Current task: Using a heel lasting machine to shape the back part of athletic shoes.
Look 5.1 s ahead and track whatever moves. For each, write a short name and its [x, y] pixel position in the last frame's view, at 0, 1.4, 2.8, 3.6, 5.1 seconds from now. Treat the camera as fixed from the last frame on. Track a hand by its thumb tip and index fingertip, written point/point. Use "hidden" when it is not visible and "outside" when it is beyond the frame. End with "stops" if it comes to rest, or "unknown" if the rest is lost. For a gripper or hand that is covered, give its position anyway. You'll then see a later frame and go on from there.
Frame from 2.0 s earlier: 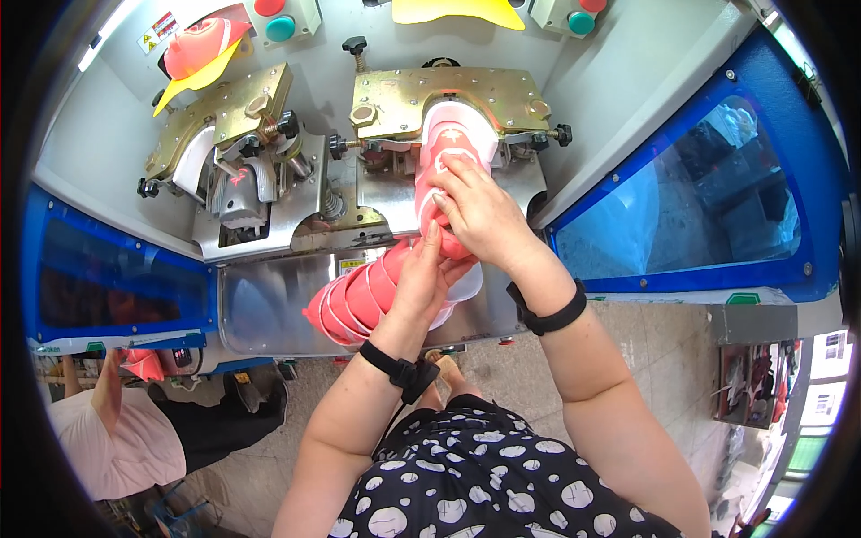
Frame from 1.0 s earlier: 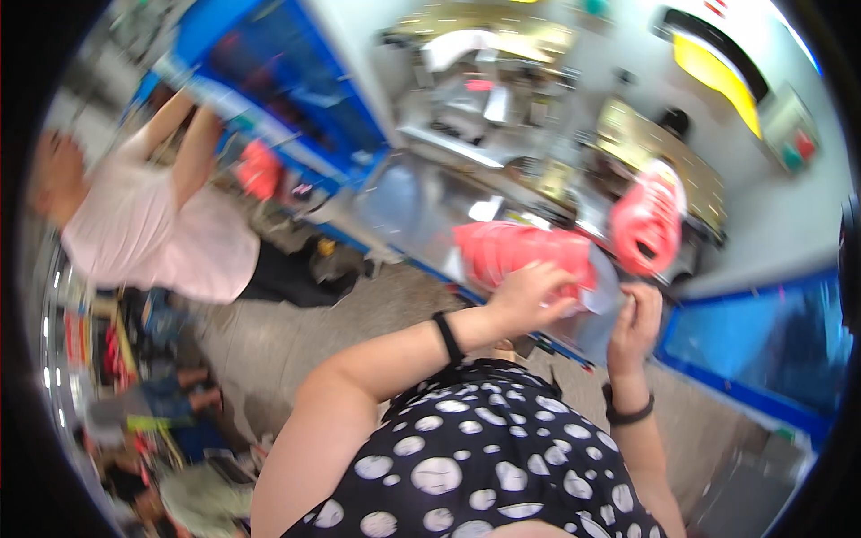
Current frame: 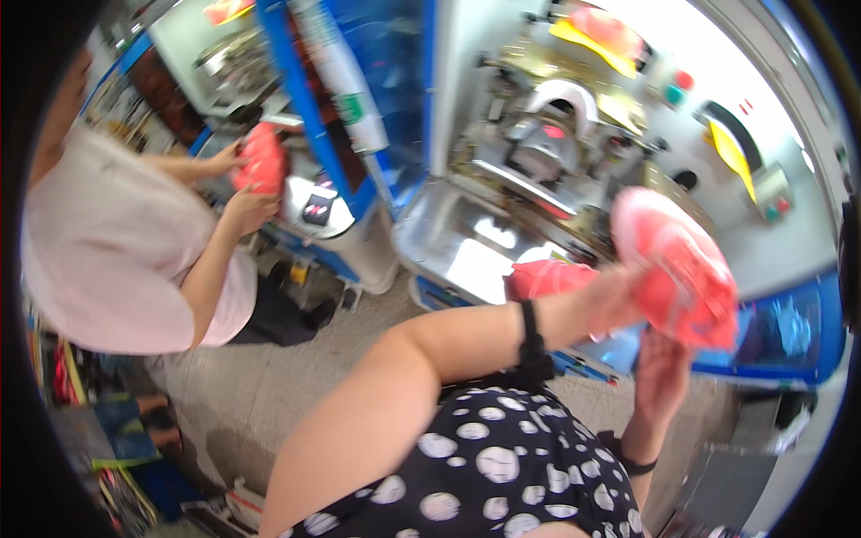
pink and white shoe upper: [603, 31] [603, 31] [605, 33] [542, 160] [540, 151]
pink and white shoe upper: [675, 269] [742, 148] stops
left hand: [652, 253]/[680, 263] [440, 256]/[458, 257] [428, 230]/[441, 239] [506, 174]/[527, 184] [499, 180]/[513, 188]
right hand: [690, 355]/[692, 320] [756, 176]/[770, 178] [640, 42]/[643, 38] [516, 190]/[534, 174] [498, 183]/[523, 156]

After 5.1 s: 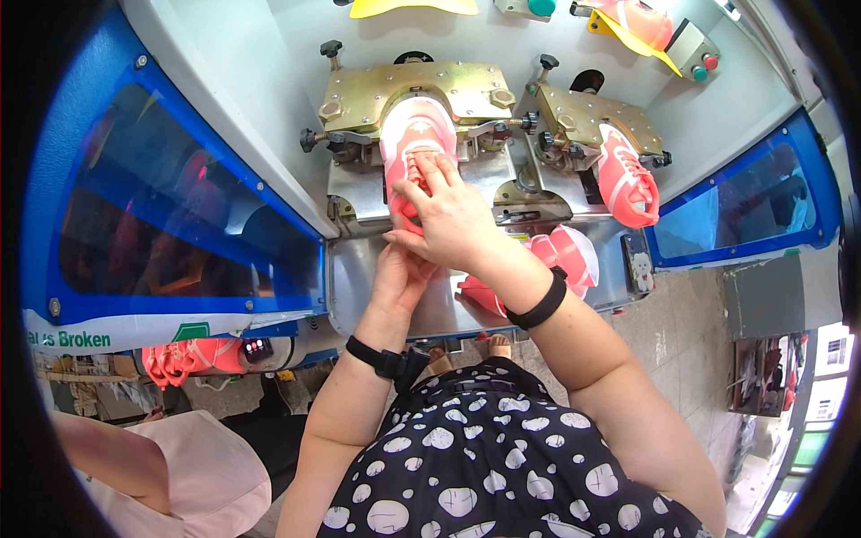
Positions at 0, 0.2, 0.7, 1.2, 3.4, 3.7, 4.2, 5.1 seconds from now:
pink and white shoe upper: [627, 178] [627, 178] [627, 178] [627, 178] [627, 178] [624, 176] [622, 176] [609, 174]
pink and white shoe upper: [417, 159] [418, 159] [418, 179] stops
pink and white shoe upper: [572, 258] [572, 258] [565, 261] [557, 209] outside stops
left hand: [393, 220]/[413, 211] [391, 219]/[411, 211] [428, 258]/[451, 268] [567, 256]/[573, 240] [518, 310]/[516, 246] [516, 304]/[498, 267] [522, 295]/[509, 276] [516, 302]/[497, 269]
right hand: [394, 232]/[402, 182] [397, 237]/[402, 183] [582, 228]/[585, 229] [641, 268]/[623, 241] [655, 267]/[650, 270] [616, 229]/[625, 215] [617, 243]/[627, 216] [605, 242]/[615, 213]

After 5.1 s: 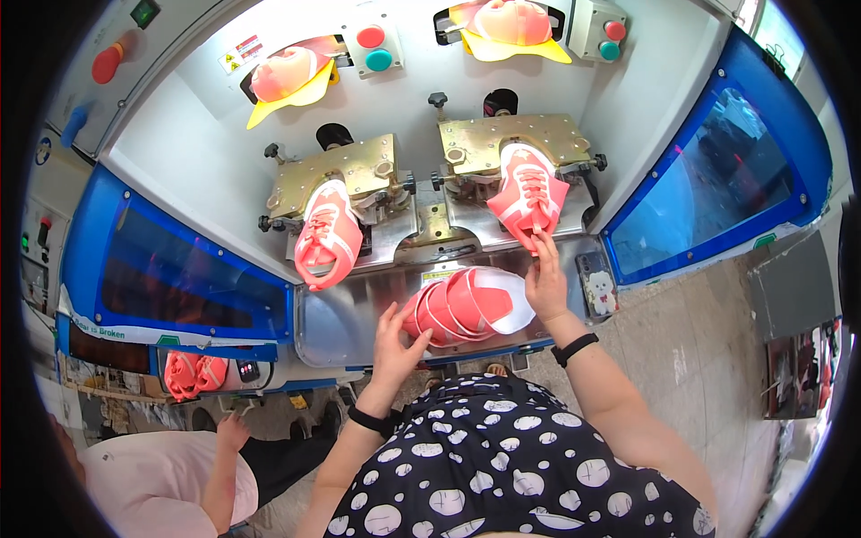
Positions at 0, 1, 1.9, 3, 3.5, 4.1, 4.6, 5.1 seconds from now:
pink and white shoe upper: [529, 195] [530, 196] [634, 263] [566, 290] stops
pink and white shoe upper: [509, 22] [509, 22] [509, 22] [509, 22] [524, 80] [529, 186] stops
left hand: [432, 335]/[412, 305] [422, 321]/[416, 308] [416, 332]/[412, 321] [429, 337]/[427, 327] [498, 285]/[508, 277] [518, 224]/[529, 229] stops
right hand: [536, 267]/[537, 236] [574, 342]/[567, 320] [653, 303]/[668, 306] [594, 37]/[618, 32] [541, 129]/[552, 117] [527, 216]/[530, 188] [530, 222]/[525, 199] [528, 222]/[524, 198]

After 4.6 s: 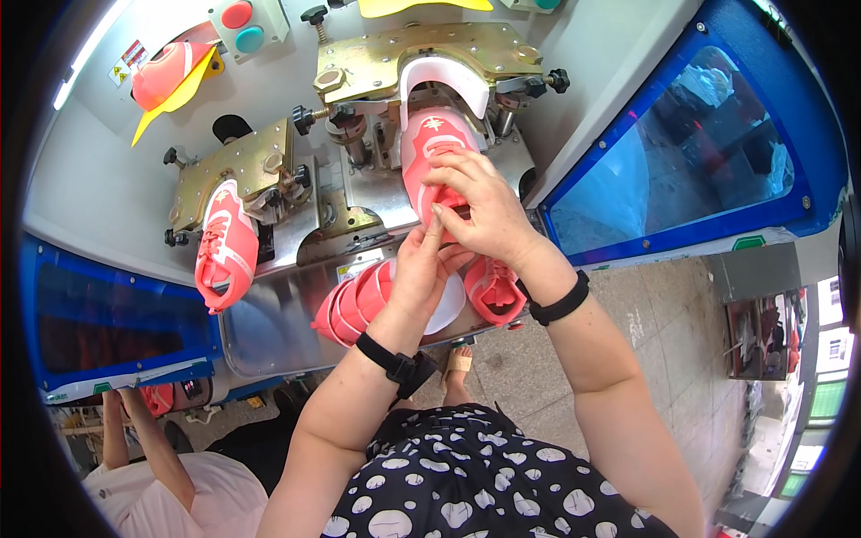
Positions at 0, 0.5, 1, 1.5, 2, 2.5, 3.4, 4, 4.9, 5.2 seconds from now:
pink and white shoe upper: [444, 301] [444, 301] [444, 301] [444, 301] [400, 298] [314, 232] outside hidden hidden hidden
left hand: [432, 213]/[452, 215] [430, 213]/[450, 216] [432, 215]/[455, 228] [437, 220]/[457, 229] [368, 328]/[361, 309] [285, 274]/[314, 245] [237, 338]/[261, 319] [217, 389]/[232, 369] [213, 413]/[225, 399] [214, 411]/[225, 396]
right hand: [442, 209]/[434, 181] [439, 209]/[432, 181] [428, 176]/[432, 146] [431, 184]/[434, 150] [386, 297]/[397, 285] [414, 315]/[417, 273] outside [257, 340]/[234, 339] [251, 391]/[240, 388] [249, 387]/[241, 384]

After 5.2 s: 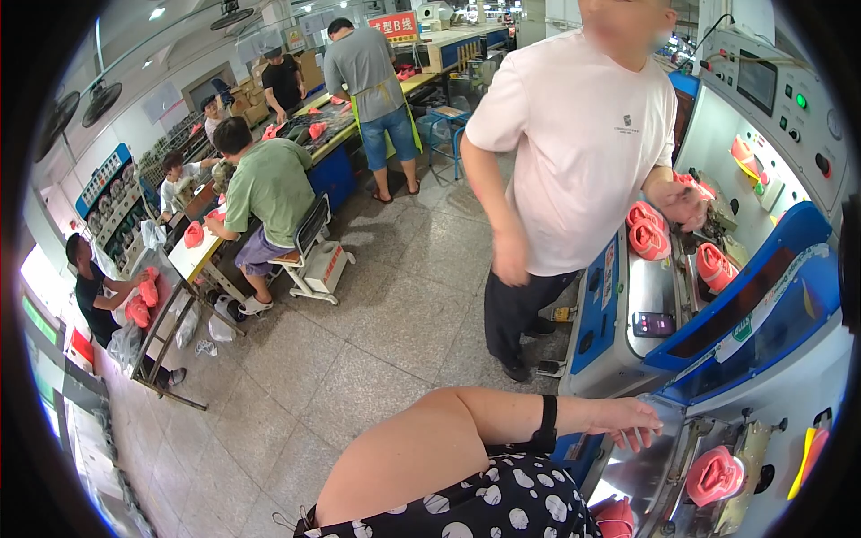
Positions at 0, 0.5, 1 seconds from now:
right hand: [639, 443]/[645, 435] [645, 445]/[649, 439] [662, 456]/[664, 453]

